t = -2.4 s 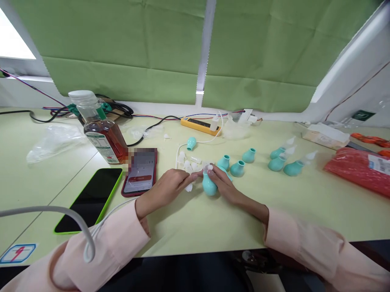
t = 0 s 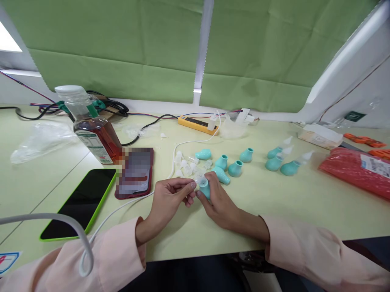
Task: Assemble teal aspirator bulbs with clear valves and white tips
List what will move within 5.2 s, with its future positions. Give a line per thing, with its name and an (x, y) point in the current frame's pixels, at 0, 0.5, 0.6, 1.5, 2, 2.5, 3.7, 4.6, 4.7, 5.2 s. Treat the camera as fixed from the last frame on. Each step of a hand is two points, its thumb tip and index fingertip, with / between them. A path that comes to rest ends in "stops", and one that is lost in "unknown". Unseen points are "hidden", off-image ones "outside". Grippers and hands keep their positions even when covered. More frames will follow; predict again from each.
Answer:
teal aspirator bulb: (205, 190) (204, 192) (203, 193) (206, 198) (207, 205) (199, 144) (185, 149) stops
teal aspirator bulb: (273, 164) (273, 164) (273, 164) (273, 164) (273, 164) (273, 164) (272, 161) (203, 210) (205, 209) (207, 209)
clear plastic valve: (201, 180) (200, 181) (199, 181) (190, 190) (182, 184) (190, 185) hidden hidden hidden hidden
clear plastic valve: (282, 155) (282, 155) (282, 155) (282, 155) (282, 155) (282, 155) hidden (198, 195) (199, 193) (202, 188)
white pointed tip: (288, 150) (288, 150) (288, 150) (288, 150) (288, 150) (288, 150) (280, 149) (197, 183) (197, 183) (201, 177)
left hand: (198, 184)/(197, 185) (195, 185)/(194, 190) (195, 185)/(192, 190) (192, 176)/(187, 187) (190, 179)/(178, 194) (194, 190)/(192, 184) (195, 192)/(196, 188) (203, 197)/(195, 201) (200, 195)/(197, 200) (196, 195)/(202, 189)
right hand: (199, 192)/(199, 181) (198, 195)/(196, 183) (198, 196)/(194, 184) (194, 204)/(193, 194) (195, 211)/(196, 205) (202, 154)/(196, 139) (277, 152)/(276, 148) (201, 194)/(198, 195) (202, 194)/(199, 194) (204, 190)/(205, 193)

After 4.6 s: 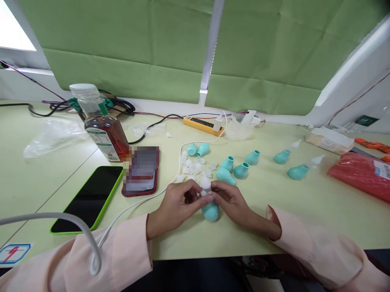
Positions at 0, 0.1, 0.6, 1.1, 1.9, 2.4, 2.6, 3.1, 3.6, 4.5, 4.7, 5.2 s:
teal aspirator bulb: (211, 211) (214, 209) (216, 209) (217, 211) (230, 193) (225, 195) (227, 195) (228, 195) (224, 193) (281, 160) (276, 173) (273, 157)
clear plastic valve: (207, 195) (208, 193) (212, 188) (212, 187) (220, 174) (211, 189) (212, 190) (209, 189) (205, 188) (208, 207) (208, 197) hidden
white pointed tip: (206, 183) (206, 183) (211, 177) (211, 176) (217, 164) (200, 184) (201, 187) (198, 186) hidden hidden hidden hidden
left hand: (210, 198)/(202, 201) (208, 195)/(205, 200) (204, 195)/(210, 189) (203, 196)/(210, 194) (200, 179)/(199, 182) (191, 177)/(197, 173) (192, 178)/(201, 191) (198, 174)/(190, 194) (195, 177)/(196, 174) (215, 210)/(203, 208) (207, 202)/(201, 196) (196, 190)/(201, 183)
right hand: (208, 194)/(205, 195) (210, 194)/(206, 194) (211, 190)/(212, 193) (211, 189)/(212, 195) (223, 172)/(219, 181) (208, 191)/(208, 191) (207, 195)/(206, 199) (210, 194)/(210, 198) (208, 196)/(214, 189) (268, 156)/(271, 149) (265, 152)/(264, 152) (322, 139)/(333, 130)

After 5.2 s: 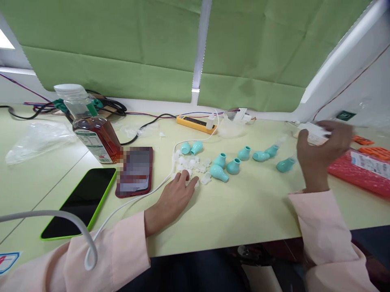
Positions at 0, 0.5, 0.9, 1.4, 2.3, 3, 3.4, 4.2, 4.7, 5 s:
teal aspirator bulb: (285, 165) (286, 162) (248, 166) (221, 200) (216, 196) (214, 193) (217, 188) (212, 181) (209, 195) (214, 139)
clear plastic valve: hidden (296, 154) (248, 157) (205, 198) (205, 186) (203, 184) (207, 175) (195, 179) (188, 190) (206, 209)
white pointed tip: (302, 150) (302, 148) (251, 149) (190, 188) hidden hidden hidden hidden hidden hidden
left hand: (190, 188)/(195, 181) (188, 187)/(188, 189) (196, 190)/(194, 187) (192, 173)/(184, 198) (206, 195)/(202, 199) (199, 190)/(194, 198) (196, 192)/(197, 193) (185, 179)/(187, 183) (188, 173)/(180, 199) (210, 213)/(202, 207)
right hand: (303, 134)/(312, 125) (293, 152)/(308, 152) (245, 157)/(247, 151) (208, 203)/(208, 195) (206, 196)/(209, 189) (205, 192)/(206, 188) (206, 186)/(213, 178) (202, 188)/(197, 177) (204, 193)/(201, 191) (211, 145)/(207, 139)

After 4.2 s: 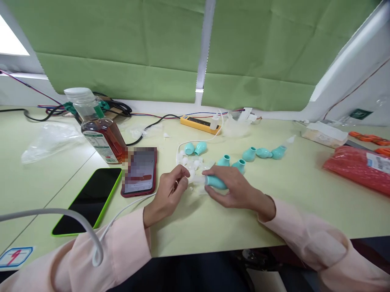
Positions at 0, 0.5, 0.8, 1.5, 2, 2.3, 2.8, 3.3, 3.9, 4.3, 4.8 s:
teal aspirator bulb: (216, 182) (212, 197) (217, 140) (216, 152) stops
teal aspirator bulb: (278, 152) (278, 152) (278, 152) (278, 152) (290, 142) (218, 207) (220, 195) (219, 190) (222, 203) (220, 199) (217, 199)
clear plastic valve: (198, 180) (191, 191) (210, 210) hidden hidden hidden hidden hidden hidden hidden hidden
clear plastic valve: (286, 144) (286, 144) (286, 144) (299, 137) (309, 132) (206, 201) (210, 190) (205, 186) (209, 189) (209, 185) (205, 186)
white pointed tip: (291, 140) (291, 140) (291, 140) (307, 133) (321, 127) (197, 199) hidden hidden hidden hidden hidden
left hand: (188, 180)/(190, 184) (191, 174)/(184, 199) (213, 214)/(205, 208) (198, 191)/(200, 182) (203, 194)/(200, 187) (210, 199)/(197, 212) (196, 179)/(192, 166) (206, 195)/(211, 184) (209, 200)/(208, 202) (207, 195)/(205, 194) (200, 195)/(196, 201)
right hand: (205, 189)/(200, 178) (207, 195)/(204, 193) (214, 145)/(211, 140) (299, 117)/(361, 88) (300, 133)/(290, 134) (204, 208)/(209, 205) (206, 200)/(208, 193) (214, 197)/(204, 185) (210, 199)/(216, 196) (212, 194)/(215, 192) (207, 197)/(210, 193)

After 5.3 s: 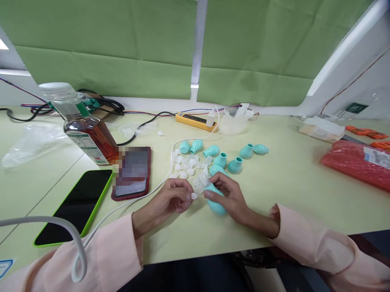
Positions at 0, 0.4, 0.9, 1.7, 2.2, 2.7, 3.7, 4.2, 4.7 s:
teal aspirator bulb: (216, 202) (217, 191) (209, 203) (200, 224) (201, 190) (209, 172) (240, 149) (237, 150) (232, 153)
teal aspirator bulb: (221, 160) (221, 160) (221, 160) (221, 160) (225, 156) (219, 148) stops
teal aspirator bulb: (216, 170) (216, 170) (216, 170) (216, 170) (221, 168) (221, 166) (221, 162) stops
clear plastic valve: (203, 181) (196, 186) (193, 198) (191, 185) hidden hidden hidden hidden hidden
left hand: (190, 200)/(191, 196) (190, 178)/(188, 180) (197, 186)/(188, 209) (193, 180)/(190, 188) (194, 169)/(195, 173) (187, 169)/(183, 174) (188, 178)/(195, 172) (207, 206)/(218, 202) (201, 191)/(205, 190)
right hand: (204, 194)/(210, 189) (205, 196)/(203, 184) (201, 209)/(198, 198) (197, 238)/(184, 224) (200, 180)/(195, 183) (212, 164)/(209, 162) (239, 145)/(241, 142) (222, 161)/(218, 149) (215, 170)/(209, 166)

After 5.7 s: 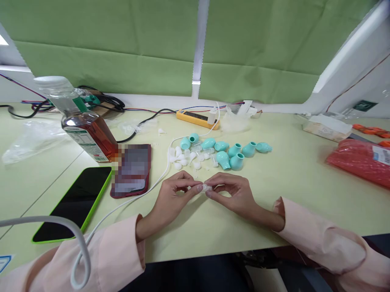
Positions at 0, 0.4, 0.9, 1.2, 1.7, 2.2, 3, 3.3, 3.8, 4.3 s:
teal aspirator bulb: (236, 161) (236, 161) (236, 161) (236, 161) (236, 161) (236, 161) (236, 161) (236, 161) (239, 161) (223, 182)
clear plastic valve: (207, 188) (203, 191) (206, 192) (206, 193) (209, 194) (209, 192) (204, 196) (204, 196) (196, 186) (198, 186)
left hand: (203, 188)/(206, 187) (205, 189)/(207, 190) (204, 194)/(206, 194) (204, 193)/(205, 194) (207, 199)/(211, 196) (207, 207)/(214, 190) (207, 203)/(211, 189) (207, 204)/(212, 189) (203, 193)/(203, 181) (202, 195)/(197, 180)
right hand: (208, 195)/(205, 187) (207, 198)/(205, 188) (209, 198)/(205, 189) (208, 199)/(204, 191) (211, 200)/(210, 189) (212, 191)/(216, 190) (209, 198)/(208, 190) (207, 198)/(208, 192) (232, 162)/(242, 163) (212, 190)/(216, 176)

